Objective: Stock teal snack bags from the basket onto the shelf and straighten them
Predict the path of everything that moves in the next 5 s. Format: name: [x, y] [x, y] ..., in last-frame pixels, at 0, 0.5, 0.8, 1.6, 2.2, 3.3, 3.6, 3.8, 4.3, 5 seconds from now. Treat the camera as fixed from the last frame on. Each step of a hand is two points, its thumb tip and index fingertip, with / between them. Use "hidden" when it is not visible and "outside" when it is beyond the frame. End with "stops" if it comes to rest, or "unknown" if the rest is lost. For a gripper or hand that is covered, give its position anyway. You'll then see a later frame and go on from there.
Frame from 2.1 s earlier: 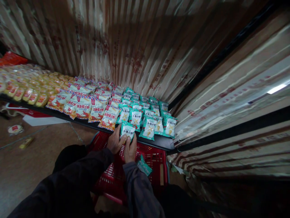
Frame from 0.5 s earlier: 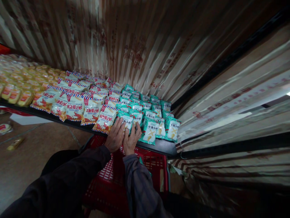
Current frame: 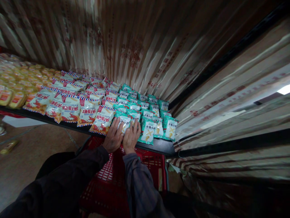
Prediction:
left hand: [122, 133]/[124, 123] [123, 133]/[124, 123] [122, 133]/[125, 123] [123, 133]/[126, 123] [123, 131]/[127, 123] [124, 132]/[127, 123] [124, 131]/[126, 122] [123, 131]/[126, 121] [123, 132]/[127, 123] [127, 140]/[132, 132]
right hand: [129, 129]/[131, 121] [132, 126]/[131, 119] [133, 125]/[129, 121] [130, 125]/[131, 118] [128, 126]/[132, 118] [129, 126]/[133, 118] [128, 126]/[131, 117] [128, 125]/[130, 117] [129, 127]/[131, 117] [153, 142]/[157, 133]

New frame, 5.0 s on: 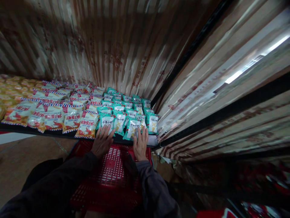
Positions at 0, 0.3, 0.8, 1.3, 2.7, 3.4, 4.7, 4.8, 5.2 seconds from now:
left hand: [112, 139]/[116, 130] [124, 145]/[129, 137] [127, 141]/[132, 134] [113, 136]/[114, 127] [140, 136]/[143, 128] [139, 134]/[141, 127] [141, 127]/[144, 122] [141, 120]/[143, 115] [136, 107]/[137, 105]
right hand: [135, 137]/[138, 128] [132, 139]/[134, 130] [134, 135]/[134, 127] [132, 134]/[136, 125] [143, 131]/[143, 124] [147, 131]/[144, 126] [143, 131]/[143, 125] [141, 131]/[141, 125] [142, 131]/[140, 130]

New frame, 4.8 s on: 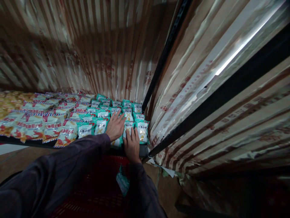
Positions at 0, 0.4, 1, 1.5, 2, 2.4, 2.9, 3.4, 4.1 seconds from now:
left hand: [124, 125]/[128, 119] [124, 112]/[127, 110] [127, 110]/[129, 108] [125, 110]/[128, 109] [134, 116]/[138, 116] [133, 116]/[137, 117] [134, 111]/[138, 109] [135, 108]/[139, 107] [134, 105]/[136, 105]
right hand: [126, 138]/[126, 131] [128, 138]/[127, 136] [129, 138]/[127, 137] [130, 138]/[127, 135] [134, 136]/[134, 130] [138, 135]/[143, 128] stops

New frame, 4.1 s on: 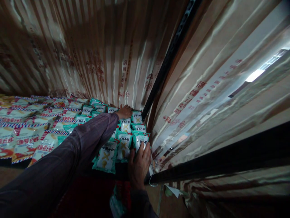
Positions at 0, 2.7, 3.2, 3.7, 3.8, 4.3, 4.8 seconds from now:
teal and white snack bag: [116, 203] [75, 217] [83, 212] [80, 209] [77, 210] [76, 209] [83, 203]
left hand: [132, 112]/[134, 111] [59, 214]/[66, 210] outside/[69, 207] [56, 205]/[62, 202] [56, 206]/[61, 202] [57, 203]/[61, 196] [61, 211]/[63, 207]
right hand: [134, 151]/[142, 142] outside [80, 211]/[92, 199] outside outside outside outside/[83, 213]

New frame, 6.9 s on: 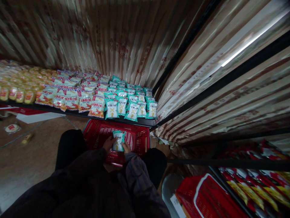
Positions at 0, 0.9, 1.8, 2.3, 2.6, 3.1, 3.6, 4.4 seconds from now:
teal and white snack bag: [119, 140] [124, 139] [133, 135] [139, 129] [142, 126] [146, 120] [145, 117] [145, 115]
left hand: [119, 137]/[118, 136] [125, 135]/[122, 134] [134, 127]/[130, 128] [138, 124]/[136, 123] [140, 123]/[138, 121] [141, 128]/[141, 121] [138, 128]/[142, 121] [141, 123]/[145, 118]

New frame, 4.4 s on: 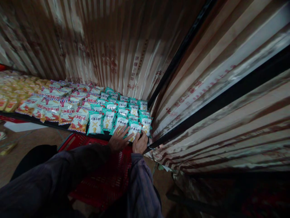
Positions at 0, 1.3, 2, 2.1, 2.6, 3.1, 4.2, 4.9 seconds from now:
right hand: [139, 133]/[142, 130] [141, 132]/[145, 127] [137, 113]/[137, 116] [137, 114]/[137, 116] [138, 111]/[137, 113] [144, 112]/[144, 110] [144, 122]/[146, 118] [143, 126]/[148, 124]

